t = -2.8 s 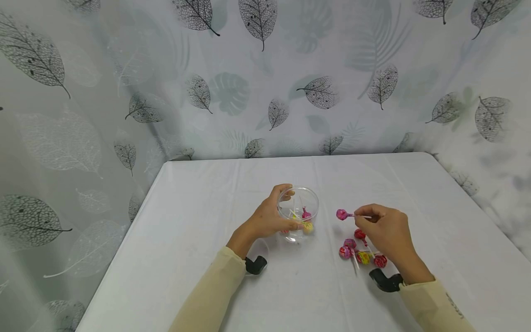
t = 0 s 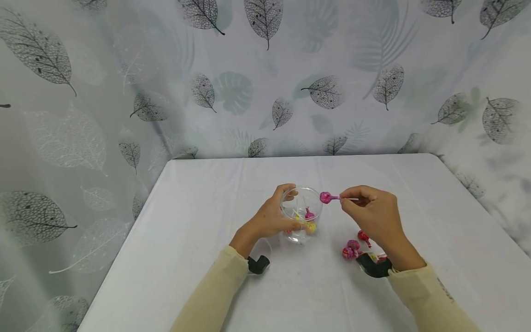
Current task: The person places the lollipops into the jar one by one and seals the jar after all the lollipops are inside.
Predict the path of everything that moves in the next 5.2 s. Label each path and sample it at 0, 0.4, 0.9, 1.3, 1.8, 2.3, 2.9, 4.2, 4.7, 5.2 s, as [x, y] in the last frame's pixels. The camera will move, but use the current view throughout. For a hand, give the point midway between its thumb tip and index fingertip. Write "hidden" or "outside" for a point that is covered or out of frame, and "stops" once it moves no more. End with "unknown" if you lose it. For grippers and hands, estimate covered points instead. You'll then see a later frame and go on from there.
pink lollipop: [326, 197] [319, 199] [313, 203] [297, 236] stops
red lollipop: [363, 236] [363, 236] [363, 236] [363, 236] [363, 236] [363, 236] [364, 235] [358, 227] [356, 223] [356, 218]
right hand: [345, 199] [337, 200] [330, 202] [336, 196] [354, 208] [369, 230] [367, 245] [368, 228] [368, 222] [368, 218]

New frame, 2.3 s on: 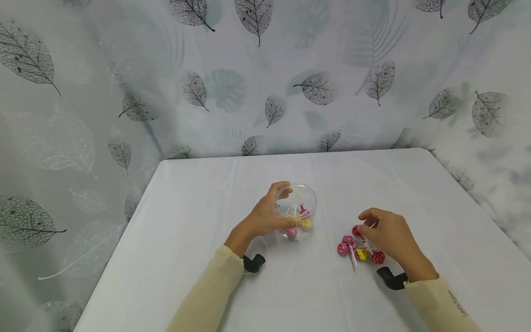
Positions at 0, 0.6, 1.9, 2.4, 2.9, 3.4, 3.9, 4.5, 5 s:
red lollipop: [358, 231] [358, 231] [351, 224] [350, 219] [349, 215] [348, 211] [345, 207] [341, 202] [337, 200]
right hand: [362, 225] [360, 240] [362, 224] [361, 218] [361, 214] [360, 211] [358, 206] [354, 202] [351, 199]

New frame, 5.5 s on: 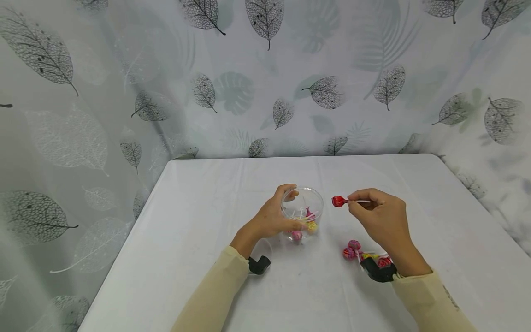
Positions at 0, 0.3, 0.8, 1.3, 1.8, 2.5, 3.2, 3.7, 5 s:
red lollipop: [339, 201] [335, 200] [328, 200] [322, 202] [317, 204] [308, 234] stops
right hand: [353, 201] [351, 200] [342, 200] [334, 201] [329, 202] [335, 202] [353, 231] [354, 252] [362, 246]

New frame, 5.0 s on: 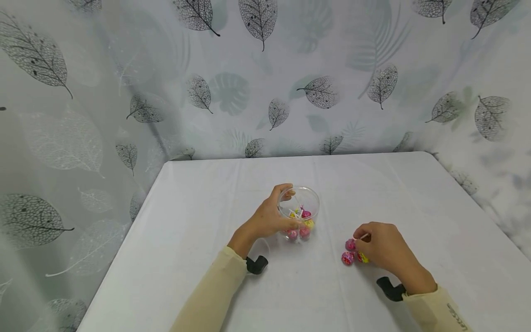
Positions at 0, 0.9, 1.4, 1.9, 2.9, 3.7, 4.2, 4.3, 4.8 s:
purple-pink lollipop: [351, 245] [342, 222] [339, 212] [336, 207] [328, 201] [321, 201] [315, 202] [314, 203] hidden
right hand: [357, 244] [355, 220] [353, 211] [350, 204] [342, 199] [334, 199] [328, 201] [326, 202] [319, 202]

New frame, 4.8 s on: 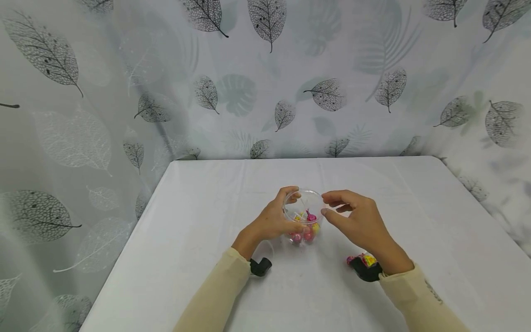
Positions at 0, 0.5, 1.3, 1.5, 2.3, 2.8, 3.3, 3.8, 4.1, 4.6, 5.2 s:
pink lollipop: [350, 261] [350, 261] [350, 261] [350, 261] [352, 262] [348, 258] [345, 245] [342, 236] [341, 231] [338, 220] [329, 211]
right hand: [326, 204] [338, 209] [371, 230] [372, 240] [369, 250] [365, 247] [363, 237] [363, 227] [364, 223] [363, 213] [354, 204]

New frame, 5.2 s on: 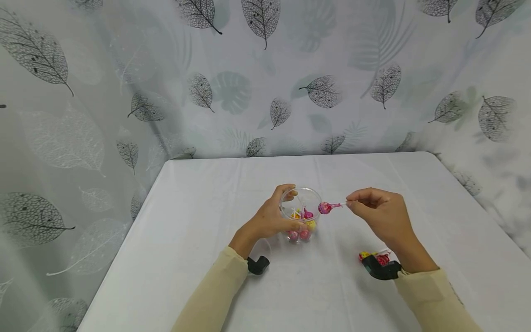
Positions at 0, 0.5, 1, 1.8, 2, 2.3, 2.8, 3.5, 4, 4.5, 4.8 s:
pink lollipop: [325, 208] [318, 206] [311, 208] hidden hidden hidden hidden hidden hidden hidden hidden
dark red lollipop: [382, 260] [382, 260] [382, 260] [382, 260] [382, 260] [382, 260] [382, 260] [383, 260] [380, 255] [372, 251] [375, 252]
right hand: [350, 201] [342, 199] [333, 199] [347, 203] [358, 209] [373, 222] [389, 242] [391, 253] [398, 256] [394, 260] [392, 251]

